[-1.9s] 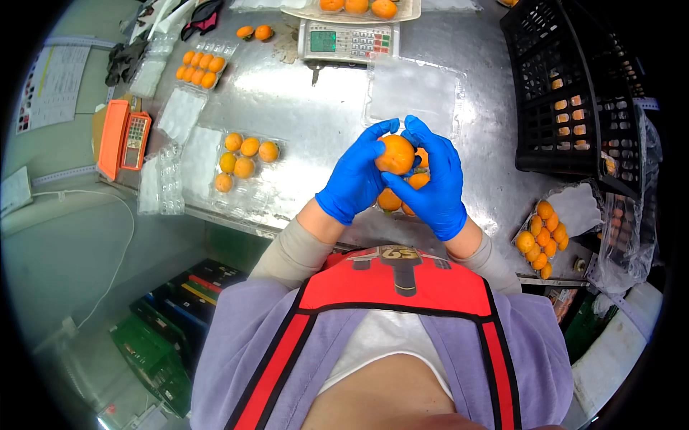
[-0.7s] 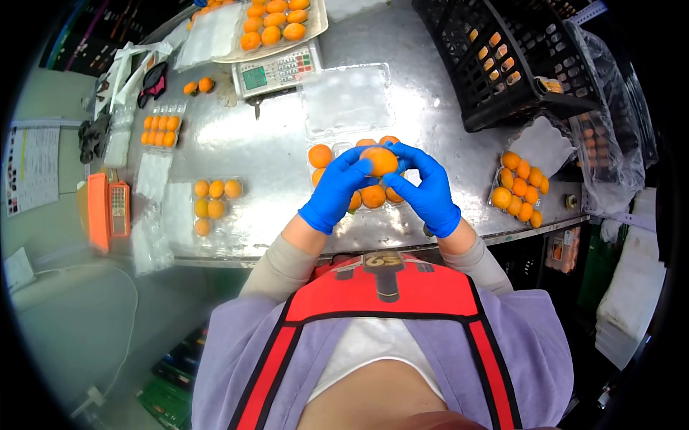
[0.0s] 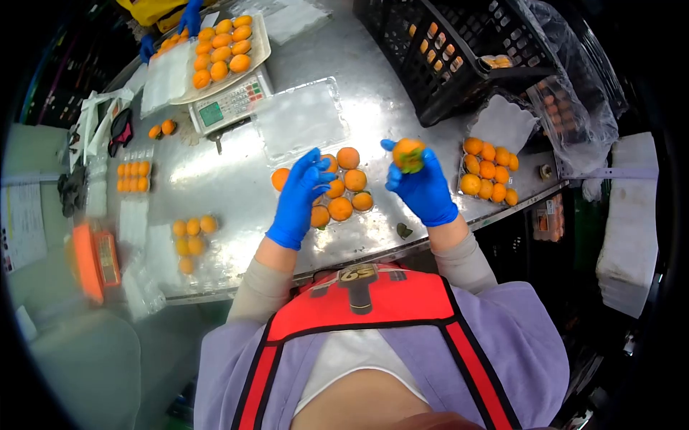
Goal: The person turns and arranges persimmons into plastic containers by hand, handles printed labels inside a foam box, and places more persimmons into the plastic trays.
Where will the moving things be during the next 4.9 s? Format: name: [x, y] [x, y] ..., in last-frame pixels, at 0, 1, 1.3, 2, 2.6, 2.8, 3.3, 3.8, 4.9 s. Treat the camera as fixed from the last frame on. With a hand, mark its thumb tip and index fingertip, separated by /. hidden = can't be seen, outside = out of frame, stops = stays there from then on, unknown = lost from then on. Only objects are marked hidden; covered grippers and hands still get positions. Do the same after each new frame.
orange persimmon with green calyx: [408, 155] [595, 105] hidden hidden hidden hidden hidden hidden hidden
orange persimmon: [282, 180] [282, 180] [282, 180] [285, 178] [241, 194] [224, 210] [201, 233] [200, 232] [203, 213]
left hand: [315, 170]/[317, 153] [293, 194]/[276, 182] [305, 200]/[289, 188] [306, 187]/[295, 168] [297, 198]/[279, 166] [299, 207]/[278, 169] [272, 208]/[271, 170] [281, 204]/[277, 175] [294, 209]/[280, 169]
right hand: [427, 146]/[387, 143] [585, 98]/[599, 101] [577, 90]/[595, 100] [395, 174]/[401, 147] [317, 177]/[305, 166] [304, 189]/[292, 165] [295, 212]/[296, 157] [288, 219]/[288, 171] [292, 214]/[295, 167]

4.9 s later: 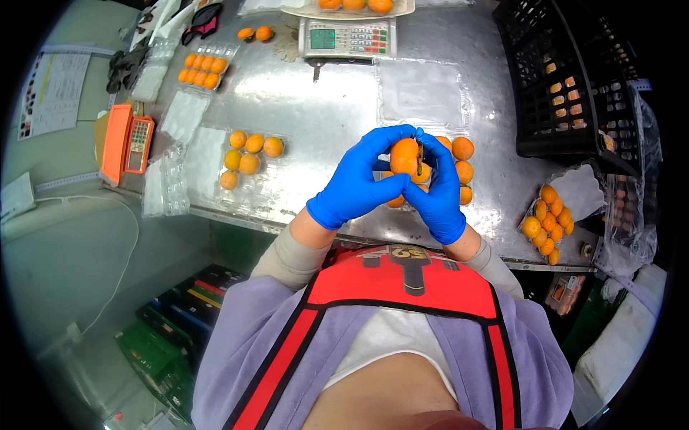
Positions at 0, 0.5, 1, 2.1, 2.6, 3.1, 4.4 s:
orange persimmon: [406, 158] [416, 155] [429, 166] [363, 132] [364, 134] [381, 142] [412, 116]
left hand: [410, 180]/[411, 133] [409, 169]/[397, 129] [411, 175]/[406, 146] [375, 145]/[356, 118] [376, 147]/[360, 121] [387, 159]/[372, 119] [400, 151]/[379, 104]
right hand: [397, 182]/[419, 136] [400, 177]/[412, 145] [408, 177]/[419, 155] [393, 181]/[391, 145] [382, 163]/[382, 126] [397, 159]/[403, 117] [426, 119]/[396, 125]

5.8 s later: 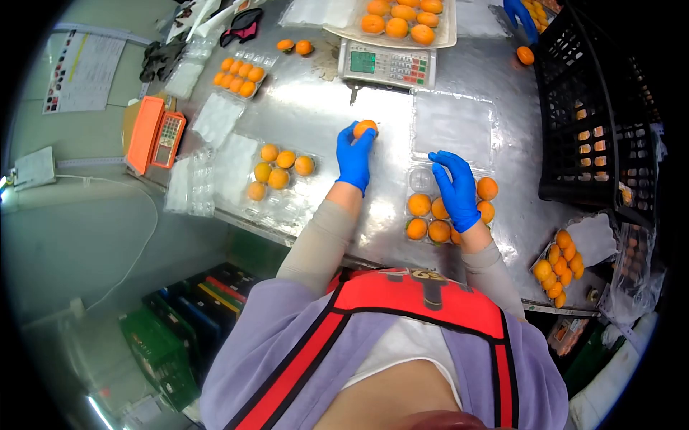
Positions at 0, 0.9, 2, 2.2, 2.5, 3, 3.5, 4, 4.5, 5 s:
orange persimmon: [365, 131] [435, 160] [436, 160] [444, 165] [480, 151] [529, 153] stops
left hand: [371, 132]/[359, 125] [433, 175]/[432, 139] [422, 145]/[433, 140] [425, 150]/[429, 137] [416, 148]/[415, 134] [429, 177]/[432, 158] [461, 199]/[466, 171] [466, 198]/[472, 170] [465, 206]/[475, 164] [452, 189]/[457, 153]
right hand: [435, 169]/[435, 157] [449, 174]/[439, 152] [437, 177]/[443, 157] [430, 181]/[441, 151] [462, 161]/[471, 138] [519, 160]/[542, 147] [508, 209]/[520, 196] [503, 204]/[515, 190] [493, 194]/[481, 165] [462, 204]/[496, 161]

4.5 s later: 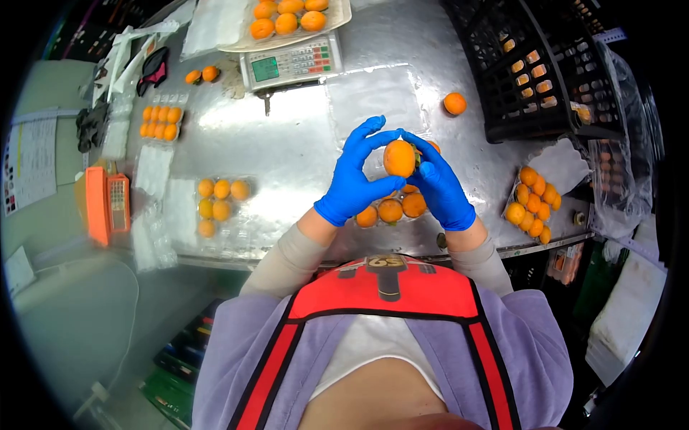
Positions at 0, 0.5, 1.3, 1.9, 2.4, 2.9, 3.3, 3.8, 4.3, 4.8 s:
orange persimmon: [401, 158] [393, 164] [386, 164] [394, 158] [384, 162] [386, 164] [379, 154] [409, 153] [406, 155] [402, 158]
orange persimmon: [431, 149] [431, 149] [431, 149] [431, 149] [431, 149] [431, 149] [431, 149] [430, 150] [427, 141] [383, 145]
left hand: [399, 182]/[396, 136] [374, 171]/[374, 130] [389, 191]/[367, 129] [383, 180]/[371, 123] [391, 184]/[374, 128] [393, 192]/[374, 135] [389, 172]/[381, 135] [411, 163]/[415, 138] [406, 145]/[420, 140] [390, 167]/[375, 121]
right hand: [423, 161]/[405, 134] [391, 183]/[414, 126] [398, 181]/[409, 122] [392, 181]/[413, 119] [396, 185]/[413, 120] [429, 132]/[425, 104] [444, 147]/[449, 124] [425, 160]/[433, 139] [419, 161]/[439, 127] [414, 166]/[436, 122]

